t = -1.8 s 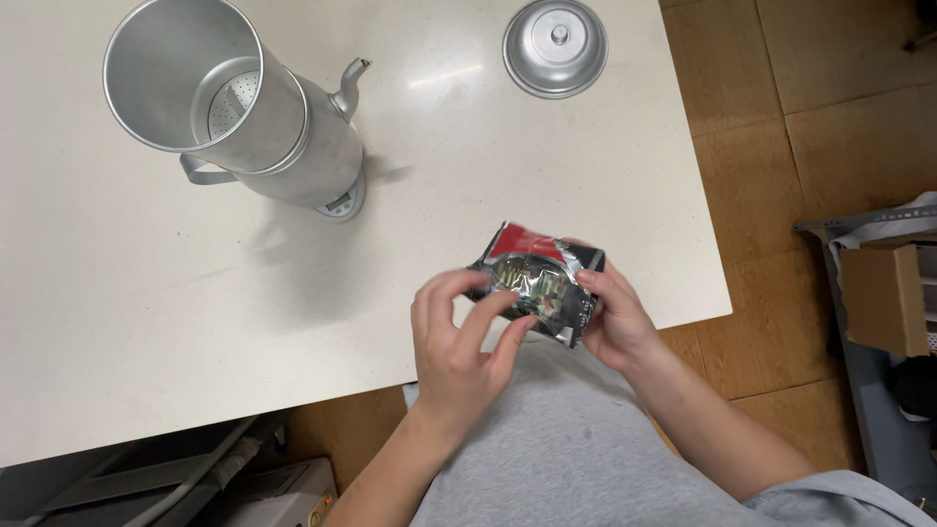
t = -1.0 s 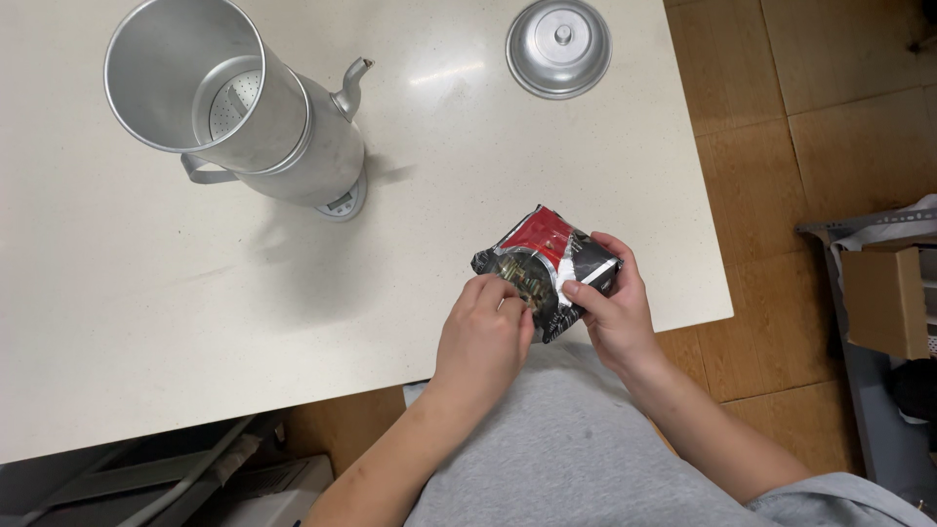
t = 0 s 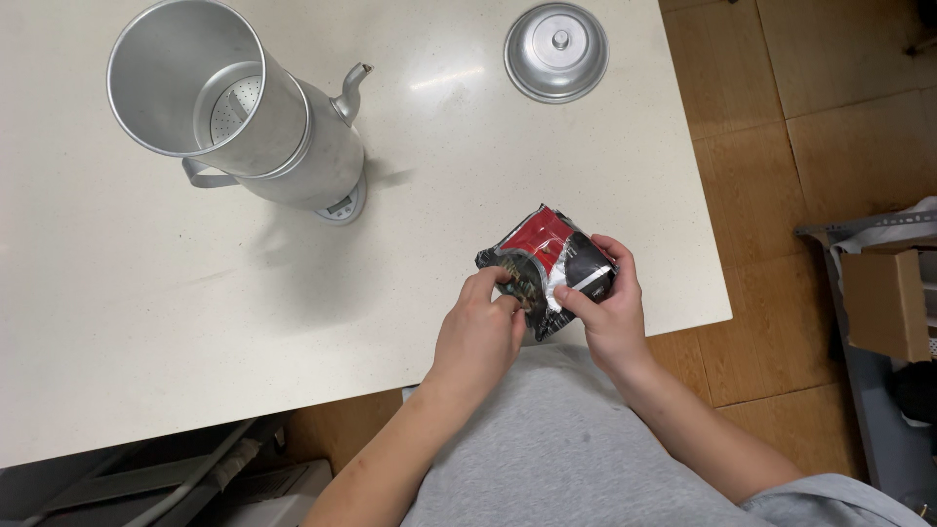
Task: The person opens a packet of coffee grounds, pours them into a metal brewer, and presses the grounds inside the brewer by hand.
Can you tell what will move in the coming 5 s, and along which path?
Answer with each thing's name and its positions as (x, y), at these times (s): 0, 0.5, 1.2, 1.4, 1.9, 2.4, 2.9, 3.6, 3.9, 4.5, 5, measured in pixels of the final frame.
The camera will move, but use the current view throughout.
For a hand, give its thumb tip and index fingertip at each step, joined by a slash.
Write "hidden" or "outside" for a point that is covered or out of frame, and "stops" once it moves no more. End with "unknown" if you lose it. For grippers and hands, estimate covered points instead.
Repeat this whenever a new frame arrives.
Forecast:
left hand: (519, 318)/(514, 310) (520, 318)/(511, 305) (529, 314)/(525, 304) (525, 308)/(522, 302) (526, 308)/(522, 291) (520, 303)/(516, 291) (527, 311)/(525, 301) (525, 296)/(518, 283) (528, 299)/(521, 290) (525, 291)/(519, 280) (538, 299)/(523, 291)
right hand: (561, 288)/(592, 240) (559, 288)/(592, 239) (568, 284)/(599, 237) (568, 284)/(598, 238) (564, 282)/(596, 236) (573, 288)/(600, 241) (572, 286)/(600, 238) (573, 279)/(602, 236) stops

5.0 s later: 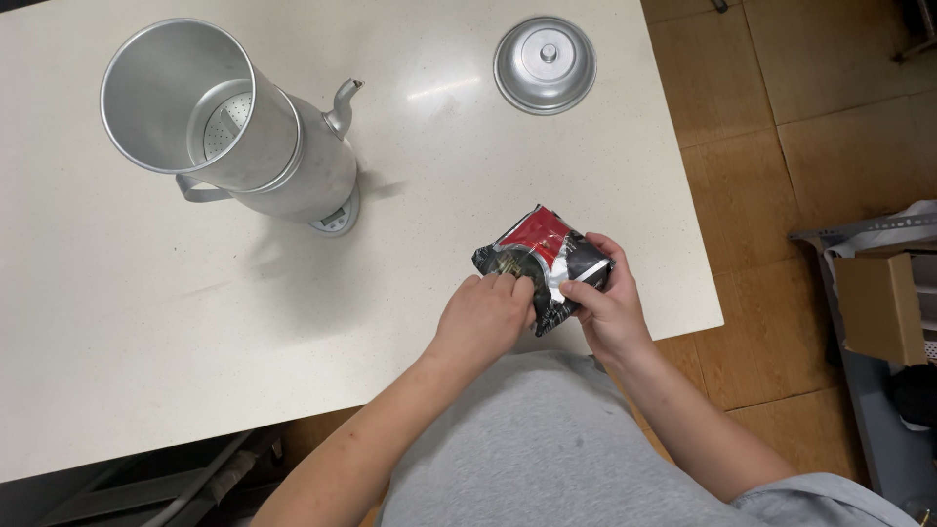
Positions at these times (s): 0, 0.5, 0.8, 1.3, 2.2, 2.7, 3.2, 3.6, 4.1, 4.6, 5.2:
red and black coffee packet: (543, 265) (519, 294) (504, 284) (498, 284) (501, 288) (506, 281) (541, 260) (534, 273) (526, 257) (532, 261) (504, 304)
left hand: (530, 308)/(515, 299) (518, 331)/(504, 327) (502, 316)/(491, 314) (493, 316)/(483, 318) (488, 309)/(481, 318) (491, 297)/(474, 307) (480, 279)/(472, 299) (520, 291)/(506, 301) (497, 290)/(498, 301) (467, 282)/(478, 296) (437, 327)/(443, 345)
right hand: (568, 282)/(588, 236) (528, 310)/(543, 264) (505, 298)/(539, 256) (502, 306)/(535, 253) (503, 309)/(530, 260) (506, 304)/(532, 257) (546, 279)/(576, 237) (529, 289)/(556, 248) (537, 257)/(558, 236) (564, 246)/(535, 242) (520, 316)/(493, 292)

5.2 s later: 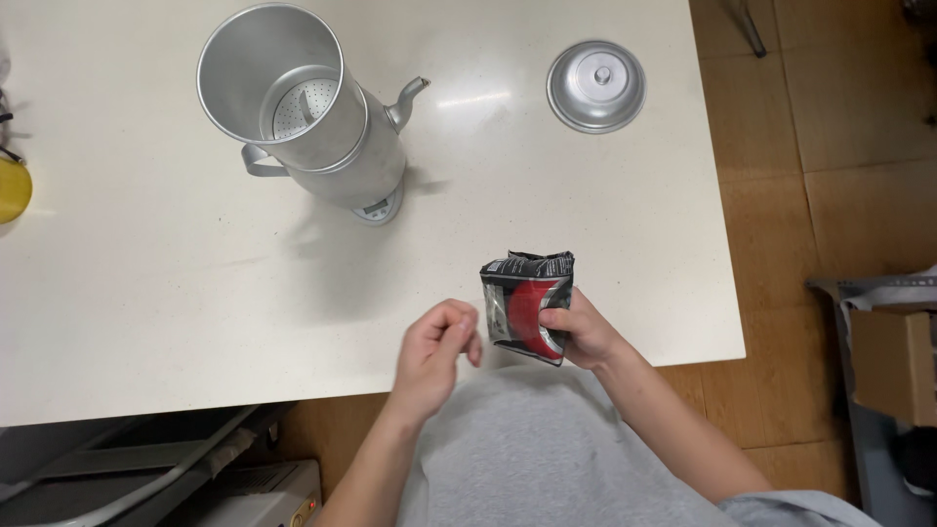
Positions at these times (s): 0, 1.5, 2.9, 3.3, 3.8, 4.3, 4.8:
red and black coffee packet: (527, 305) (503, 358) (377, 359) (399, 338) (398, 341) (407, 343) (435, 338)
strip of clear tape: hidden (309, 298) (254, 294) stops
left hand: (465, 318)/(468, 336) (399, 332)/(386, 318) (407, 362)/(433, 332) (354, 307)/(392, 303) (368, 338)/(387, 317) (350, 357)/(377, 304) (399, 406)/(401, 353)
right hand: (543, 317)/(516, 292) (548, 361)/(509, 335) (396, 372)/(439, 306) (400, 356)/(446, 290) (428, 354)/(456, 293) (448, 343)/(449, 300) (492, 334)/(450, 314)

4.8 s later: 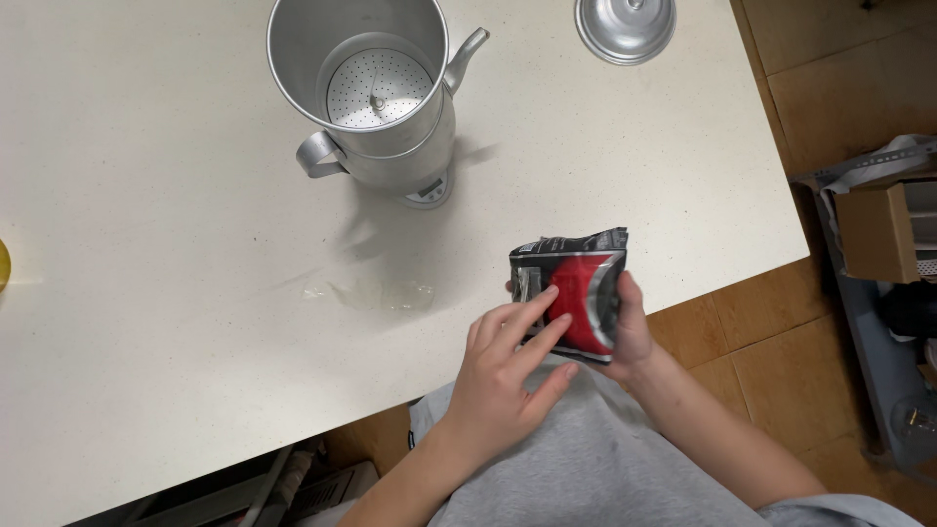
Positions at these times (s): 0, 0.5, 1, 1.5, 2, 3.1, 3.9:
red and black coffee packet: (568, 296) (603, 315) (609, 321) (613, 325) (617, 325) (624, 323) (626, 321)
left hand: (573, 368)/(559, 313) (560, 361)/(540, 302) (561, 363)/(561, 315) (562, 363)/(538, 296) (566, 364)/(541, 301) (543, 347)/(534, 309) (537, 331)/(534, 297)
right hand: (621, 279)/(548, 274) (670, 265)/(571, 263) (663, 266)/(545, 294) (646, 272)/(534, 315) (639, 283)/(535, 318) (684, 267)/(587, 278) (692, 265)/(604, 259)

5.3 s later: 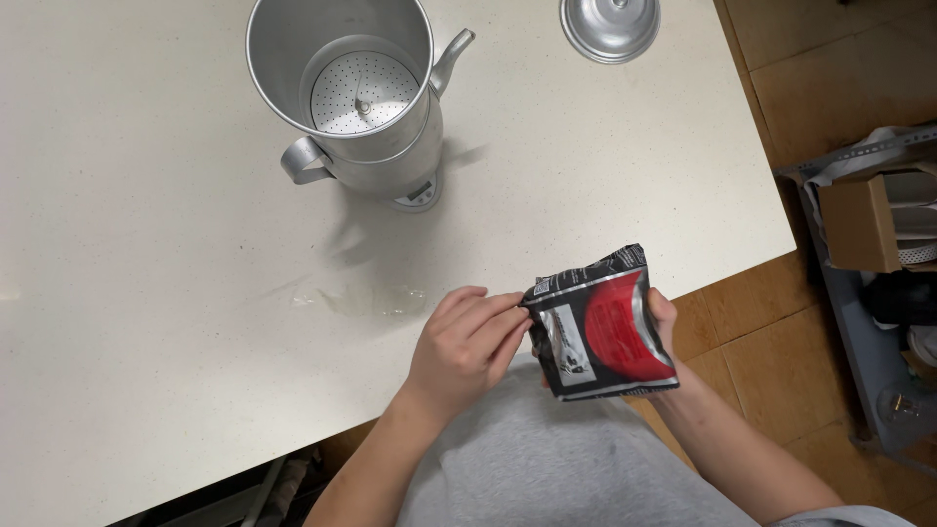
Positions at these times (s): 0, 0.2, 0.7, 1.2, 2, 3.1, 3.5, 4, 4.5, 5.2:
red and black coffee packet: (600, 326) (584, 321) (597, 337) (594, 328) (655, 312) (648, 256) (646, 233) (661, 235) (612, 249) (534, 270)
left hand: (527, 326)/(524, 313) (523, 314)/(518, 305) (509, 309)/(506, 298) (545, 312)/(541, 307) (601, 310)/(592, 301) (632, 254)/(658, 259) (657, 212)/(681, 223) (651, 197)/(677, 207) (582, 210)/(607, 227) (367, 261)/(406, 283)
right hand: (657, 288)/(563, 289) (641, 283)/(563, 289) (649, 301)/(574, 298) (640, 295)/(569, 310) (687, 268)/(616, 285) (684, 214)/(610, 227) (670, 266)/(622, 242) (700, 229)/(619, 231) (631, 203)/(574, 224) (639, 218)/(554, 230)

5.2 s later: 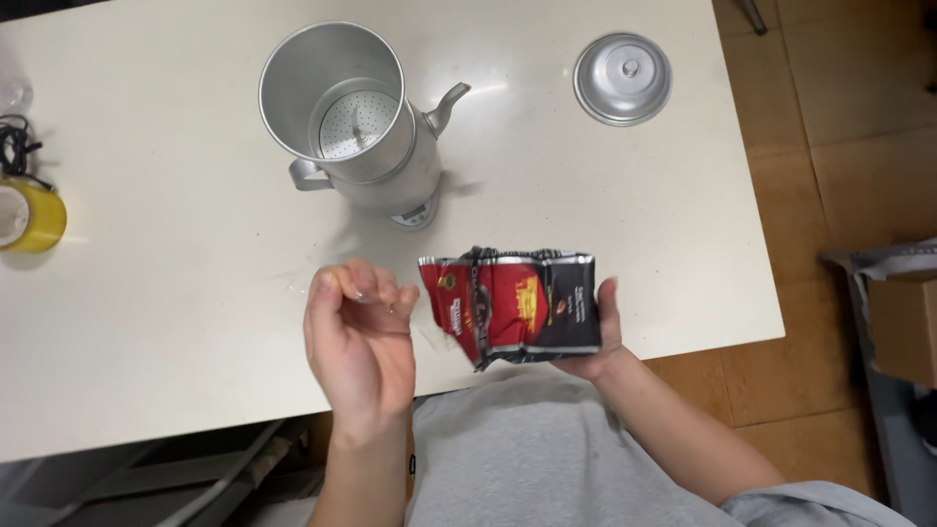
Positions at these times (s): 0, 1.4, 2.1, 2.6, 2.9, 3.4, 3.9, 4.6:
red and black coffee packet: (508, 307) (529, 306) (523, 332) (528, 364) (542, 352) (611, 147) (507, 16) (492, 25)
left hand: (323, 274)/(350, 298) (289, 257)/(344, 243) (471, 334)/(462, 248) (479, 349)/(487, 342) (459, 347)/(467, 320) (417, 343)/(411, 311) (380, 343)/(377, 321) (378, 336)/(378, 317)
right hand: (617, 278)/(535, 273) (559, 317)/(518, 322) (578, 349)/(539, 351) (592, 357)/(566, 357) (590, 352)/(563, 352) (704, 202)/(651, 177) (593, 3)/outside (558, 14)/outside

